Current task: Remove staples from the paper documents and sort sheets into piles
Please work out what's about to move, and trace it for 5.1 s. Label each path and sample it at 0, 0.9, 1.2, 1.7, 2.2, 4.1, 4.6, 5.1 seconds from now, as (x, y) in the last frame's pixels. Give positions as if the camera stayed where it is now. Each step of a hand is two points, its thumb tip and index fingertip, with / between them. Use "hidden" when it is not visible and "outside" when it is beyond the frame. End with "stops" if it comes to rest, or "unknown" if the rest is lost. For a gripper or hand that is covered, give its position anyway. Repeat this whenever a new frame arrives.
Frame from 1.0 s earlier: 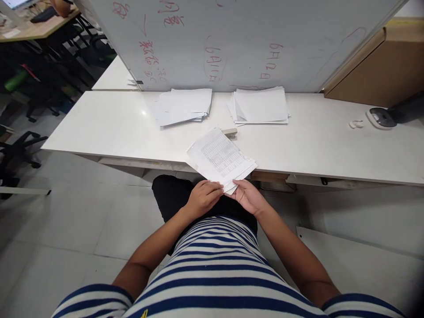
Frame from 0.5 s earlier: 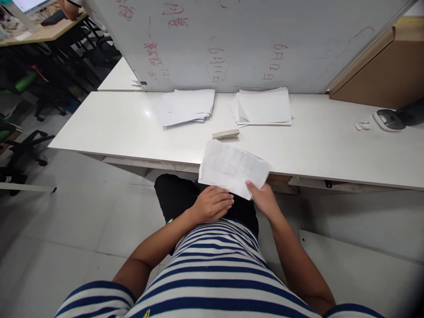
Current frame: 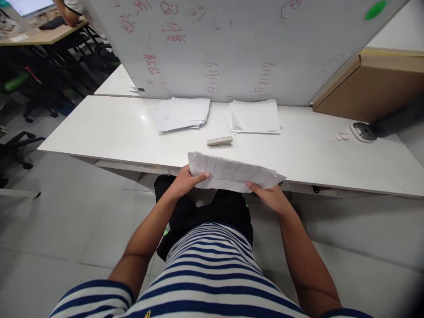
white sheets with printed table: (233, 172) (225, 153) (223, 154) (266, 174) (248, 172) (246, 171) (244, 173) (242, 172)
left hand: (209, 174)/(207, 165) (208, 154)/(208, 150) (207, 156)/(207, 153) (226, 143)/(225, 135) (228, 132)/(228, 134) (232, 128)/(230, 138) (231, 133)/(231, 133) (230, 133)/(231, 131)
right hand: (248, 183)/(246, 172) (237, 156)/(239, 151) (237, 163)/(237, 158) (276, 185)/(277, 181) (260, 181)/(260, 177) (256, 182)/(258, 178) (253, 182)/(256, 177) (252, 183)/(254, 179)

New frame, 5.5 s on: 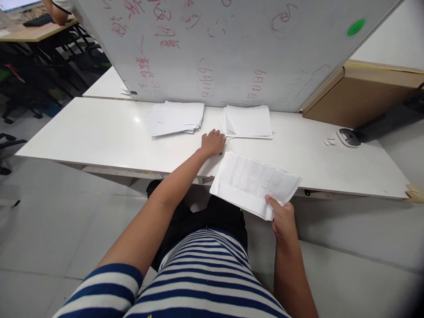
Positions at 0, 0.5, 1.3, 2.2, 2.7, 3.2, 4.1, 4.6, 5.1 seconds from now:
white sheets with printed table: (254, 184) (258, 184) (257, 173) (245, 121) stops
left hand: (224, 137)/(224, 136) (224, 138)/(225, 137) (224, 138)/(224, 137) (223, 137)/(223, 138) (202, 123)/(192, 115) unknown
right hand: (265, 194)/(268, 189) (270, 196)/(273, 189) (270, 184)/(276, 177) (257, 126)/(274, 111) (240, 147)/(244, 135) (240, 147)/(244, 135) stops

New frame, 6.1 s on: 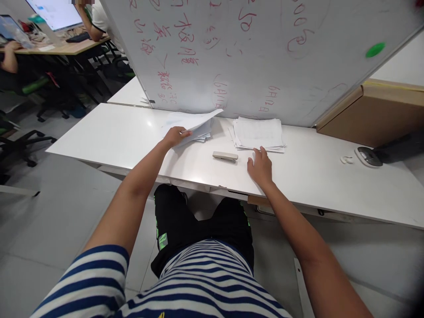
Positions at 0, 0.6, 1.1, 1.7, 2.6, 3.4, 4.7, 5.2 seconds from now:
sheets with blank white back: (192, 121) (198, 124) (181, 113) (203, 150) (208, 150) (212, 166) (231, 193) (231, 195)
left hand: (192, 134)/(188, 137) (192, 140)/(189, 138) (179, 138)/(181, 139) (192, 157)/(191, 148) unknown
right hand: (250, 158)/(253, 150) (250, 159)/(253, 150) (247, 159)/(253, 145) (219, 146)/(222, 140) (220, 154)/(221, 149) (234, 159)/(245, 144) (250, 202)/(249, 198) (253, 208)/(252, 202)

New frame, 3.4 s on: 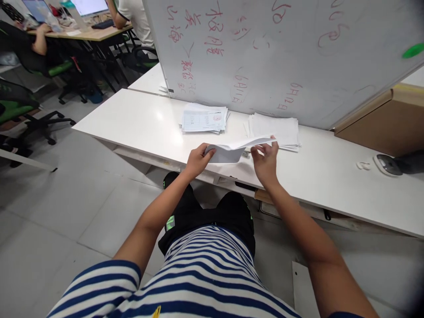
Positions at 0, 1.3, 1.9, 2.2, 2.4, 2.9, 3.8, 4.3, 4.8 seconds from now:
sheets with blank white back: (235, 148) (244, 181) (245, 184) (244, 188) (245, 188) (263, 169) (278, 182) (269, 183) (269, 181)
left hand: (214, 151)/(213, 152) (221, 179)/(219, 180) (220, 176)/(217, 177) (218, 174)/(220, 178) (227, 185)/(222, 177) (237, 165)/(233, 159) (259, 149)/(255, 151) (255, 138)/(252, 136) (254, 140)/(254, 140)
right hand: (252, 149)/(263, 136) (261, 194)/(259, 192) (263, 200)/(261, 196) (259, 202)/(260, 197) (259, 202)/(260, 195) (274, 180)/(275, 170) (288, 194)/(289, 191) (282, 187)/(281, 187) (281, 185)/(280, 185)

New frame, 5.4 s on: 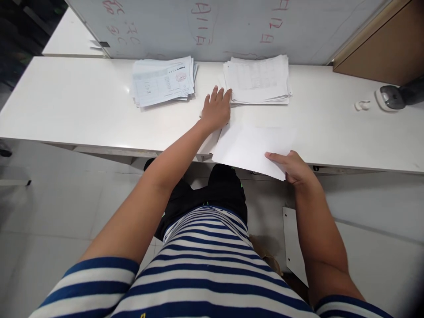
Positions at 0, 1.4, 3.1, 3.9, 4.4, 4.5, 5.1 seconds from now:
sheets with blank white back: (254, 149) (275, 158) (253, 79) stops
beige stapler: (213, 122) (223, 121) (212, 119) stops
left hand: (231, 104)/(234, 91) (232, 99)/(231, 93) (201, 125)/(202, 111) (187, 116)/(190, 104) (166, 97)/(168, 99) (161, 90)/(162, 99) (155, 109)/(158, 113)
right hand: (264, 153)/(269, 153) (289, 166)/(290, 158) (270, 75)/(272, 75) (258, 115)/(265, 100) (256, 126)/(254, 119) (256, 127)/(254, 120) (236, 130)/(231, 120)

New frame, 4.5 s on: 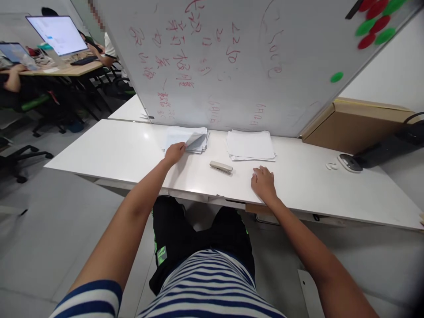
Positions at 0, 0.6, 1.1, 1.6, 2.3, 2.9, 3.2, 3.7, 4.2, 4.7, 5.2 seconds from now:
pale blue PONY forms: (187, 140) (195, 145) (222, 198) (224, 202) (219, 196) (223, 200) (218, 205) (219, 210) (231, 176) (226, 175) (230, 182)
left hand: (186, 145)/(185, 150) (186, 159)/(186, 162) (217, 217)/(217, 200) (187, 154)/(189, 146) (207, 200)/(213, 196) (215, 216)/(214, 205) (199, 210)/(196, 200) (194, 201)/(198, 198) (211, 180)/(209, 176) (214, 179)/(214, 174) (217, 184)/(215, 178)
right hand: (255, 175)/(253, 169) (240, 177)/(236, 169) (232, 200)/(230, 200) (239, 204)/(237, 205) (237, 203)/(234, 202) (240, 204)/(236, 202) (240, 210)/(234, 206) (243, 209)/(238, 200) (242, 183)/(243, 180) (236, 185)/(236, 180) (239, 190)/(239, 186)

